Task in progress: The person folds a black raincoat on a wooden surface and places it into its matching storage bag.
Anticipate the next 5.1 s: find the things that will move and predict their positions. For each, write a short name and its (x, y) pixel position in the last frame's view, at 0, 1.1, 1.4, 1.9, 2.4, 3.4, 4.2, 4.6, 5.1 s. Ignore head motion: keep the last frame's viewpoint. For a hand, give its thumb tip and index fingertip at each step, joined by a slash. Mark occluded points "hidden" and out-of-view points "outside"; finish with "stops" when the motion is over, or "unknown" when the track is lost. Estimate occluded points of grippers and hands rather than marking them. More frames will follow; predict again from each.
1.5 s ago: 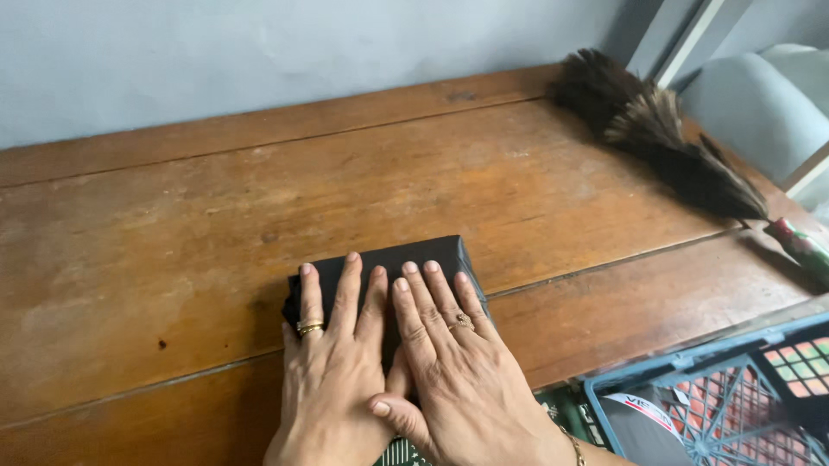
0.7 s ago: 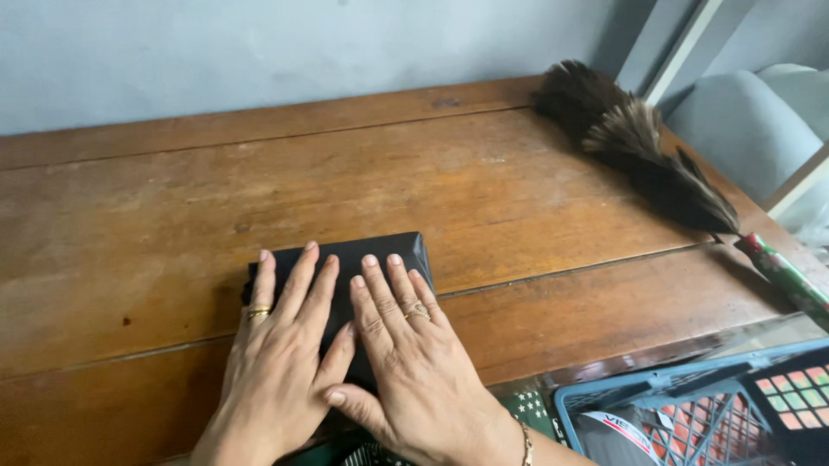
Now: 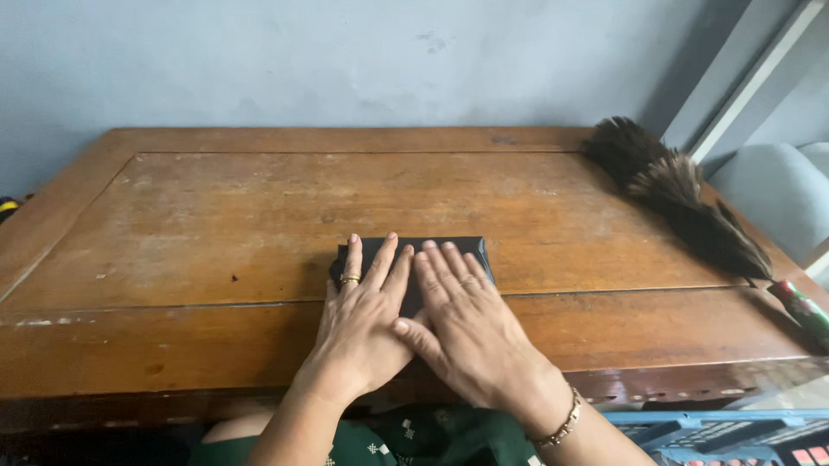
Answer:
folded black raincoat: (411, 293) (411, 293) (411, 293) (428, 301) (433, 287) (437, 313) (394, 296) (389, 286) (389, 281)
left hand: (435, 317)/(410, 256) (372, 303)/(344, 261) (448, 305)/(431, 247) (419, 320)/(339, 315) (399, 340)/(408, 249) (412, 353)/(397, 326) (376, 293)/(363, 287) (328, 260)/(324, 244) (382, 284)/(343, 231)
right hand: (401, 335)/(423, 263) (438, 328)/(451, 260) (442, 329)/(447, 260) (480, 341)/(464, 229) (447, 369)/(482, 249) (462, 361)/(442, 270) (455, 285)/(446, 255) (451, 225)/(455, 238) (442, 202)/(443, 217)

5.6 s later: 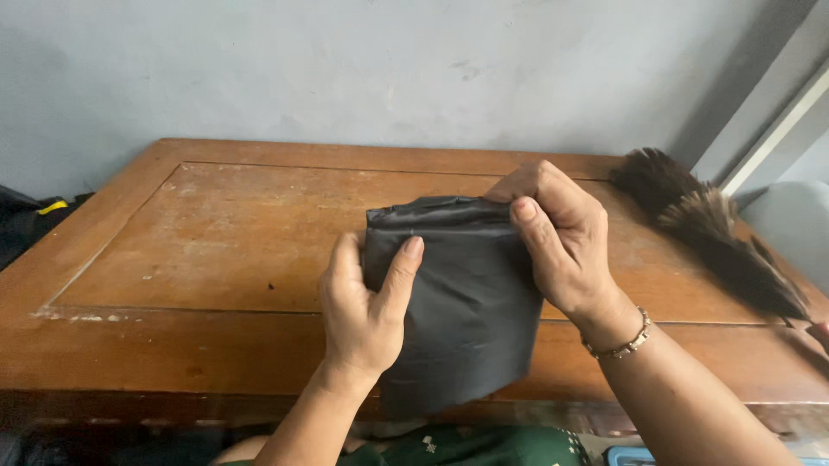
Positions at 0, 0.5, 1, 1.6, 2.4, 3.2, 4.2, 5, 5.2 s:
folded black raincoat: (453, 304) (453, 334) (444, 330) (444, 330) (444, 330) (444, 330) (481, 341) (534, 357) (538, 353)
black VISION storage bag with yellow zipper: hidden hidden hidden hidden (161, 453) outside (310, 347) (295, 235) (328, 233)
left hand: (415, 249)/(394, 264) (402, 263)/(384, 260) (406, 267)/(384, 246) (485, 369)/(442, 286) outside (231, 436)/(213, 425) (172, 286)/(186, 283) (359, 293)/(340, 291) (347, 308)/(347, 298)
right hand: (505, 208)/(485, 207) (453, 253)/(470, 262) (423, 378)/(428, 278) (450, 358)/(457, 275) (481, 356)/(461, 313) (486, 355)/(468, 313) (527, 443)/(495, 319) (606, 399)/(575, 342) (609, 411)/(581, 341)

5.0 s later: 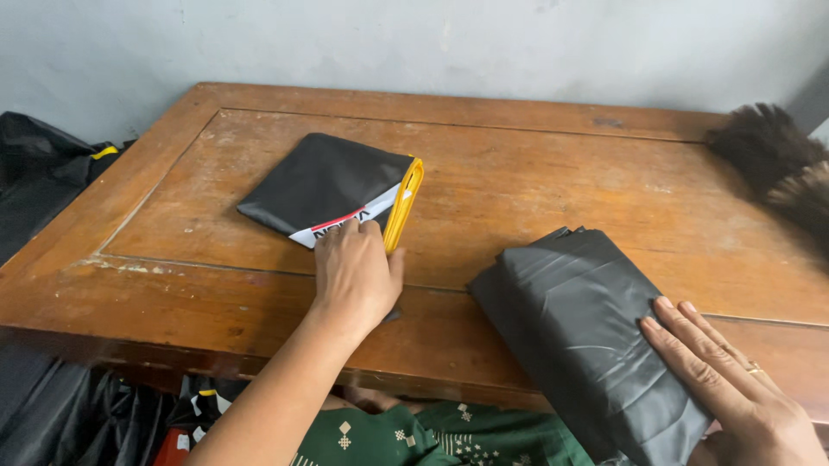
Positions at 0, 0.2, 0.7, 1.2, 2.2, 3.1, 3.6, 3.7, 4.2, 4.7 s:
folded black raincoat: (596, 347) (602, 345) (563, 363) (587, 411) (553, 357) (513, 363) (516, 379) (523, 380) (519, 369) (519, 368)
black VISION storage bag with yellow zipper: (334, 192) (369, 192) (407, 201) (407, 201) (413, 190) (491, 177) (472, 204) (453, 203) (460, 201) (469, 204)
left hand: (400, 258)/(379, 255) (386, 274)/(387, 263) (503, 357)/(481, 301) (539, 432)/(486, 381) (415, 226)/(409, 233) (421, 268)/(437, 262) (437, 278)/(462, 286) (432, 284)/(465, 288) (415, 283)/(391, 281) (418, 286)/(404, 283)
right hand: (680, 404)/(652, 337) (686, 421)/(661, 338) (636, 454)/(619, 420) outside/(673, 318) (509, 320)/(496, 264) (499, 339)/(539, 259) (502, 351)/(574, 206) (507, 333)/(537, 222) (517, 305)/(542, 252) (524, 297)/(545, 252)

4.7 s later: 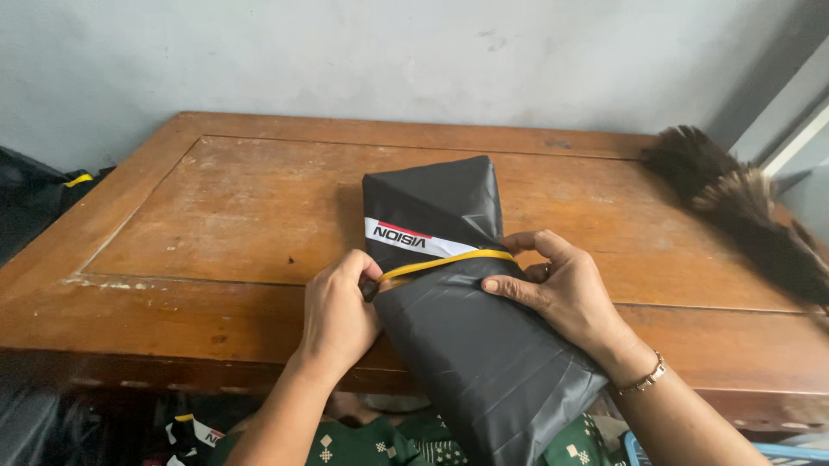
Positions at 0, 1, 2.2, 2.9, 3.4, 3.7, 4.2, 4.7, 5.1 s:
folded black raincoat: (486, 360) (496, 361) (582, 390) (493, 344) (554, 276) (529, 281) (522, 276) (512, 282) (499, 275)
black VISION storage bag with yellow zipper: (434, 214) (430, 234) (411, 250) (408, 249) (372, 249) (370, 244) (357, 257) (348, 258) (335, 273)
left hand: (392, 291)/(379, 289) (406, 290)/(400, 295) (439, 340)/(431, 320) (434, 309)/(451, 285) (421, 306)/(416, 297) (410, 319)/(404, 318) (416, 332)/(411, 330) (418, 340)/(409, 339) (415, 330)/(409, 339)
right hand: (486, 293)/(503, 255) (477, 365)/(505, 320) (533, 342)/(541, 305) (519, 352)/(501, 323) (493, 300)/(467, 297) (465, 314)/(453, 315) (462, 301)/(457, 306) (451, 306)/(449, 318) (428, 315)/(442, 319)

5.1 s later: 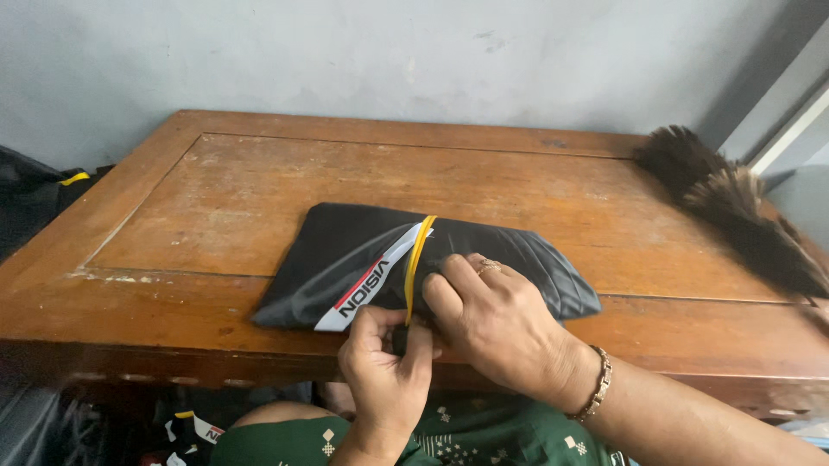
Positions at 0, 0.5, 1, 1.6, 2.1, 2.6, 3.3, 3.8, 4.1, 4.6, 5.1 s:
folded black raincoat: (503, 265) (497, 266) (487, 258) (466, 253) (439, 241) (433, 247) (437, 246) (451, 245) (460, 244) (472, 236) (472, 251)
black VISION storage bag with yellow zipper: (343, 265) (335, 271) (326, 298) (309, 295) (286, 303) (278, 275) (270, 272) (267, 238) (275, 220) (303, 230) (320, 210)
left hand: (420, 321)/(415, 330) (415, 322)/(409, 329) (423, 330)/(413, 332) (405, 324)/(399, 323) (389, 317)/(383, 316) (364, 315)/(359, 314) (392, 323)/(378, 319) (397, 298)/(375, 313) (399, 288)/(379, 302) (424, 297)/(405, 300) (445, 319)/(415, 269)
right hand: (435, 305)/(448, 309) (423, 318)/(439, 327) (431, 327)/(426, 310) (424, 320)/(431, 320) (406, 308)/(408, 310) (377, 313)/(384, 314) (388, 305)/(373, 286) (414, 290)/(399, 276) (424, 276)/(411, 268) (444, 263)/(431, 255) (416, 275)/(447, 272)

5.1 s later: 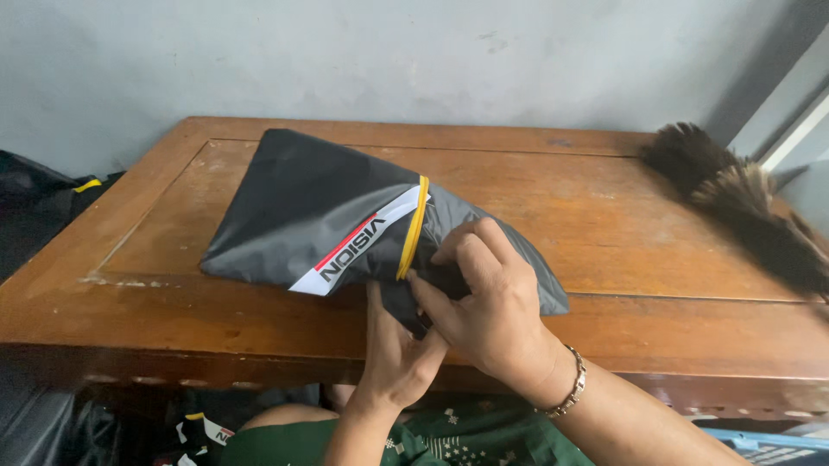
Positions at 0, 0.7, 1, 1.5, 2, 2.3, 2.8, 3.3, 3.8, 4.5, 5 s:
folded black raincoat: (473, 252) (476, 309) (492, 321) (497, 330) (491, 313) (495, 308) (499, 306) (520, 300) (526, 304) (525, 305) (518, 310)
black VISION storage bag with yellow zipper: (321, 214) (416, 190) (412, 175) (426, 166) (440, 183) (439, 182) (435, 181) (439, 174) (444, 174) (445, 174) (463, 179)
left hand: (446, 321)/(417, 271) (432, 281)/(429, 258) (435, 277)/(434, 252) (449, 275)/(442, 265) (444, 259)/(442, 253) (460, 254)/(450, 247) (467, 251)/(449, 246) (492, 245)/(470, 235) (479, 230)/(473, 233) (478, 237)/(470, 239) (471, 259)/(444, 253)
right hand: (416, 278)/(447, 274) (460, 282)/(450, 266) (452, 250)/(440, 233) (460, 259)/(457, 253) (461, 242)/(463, 230) (466, 239)/(462, 226) (471, 227)/(462, 219) (480, 223)/(474, 223) (484, 221)/(484, 215) (488, 214)/(490, 214) (480, 248)/(482, 240)

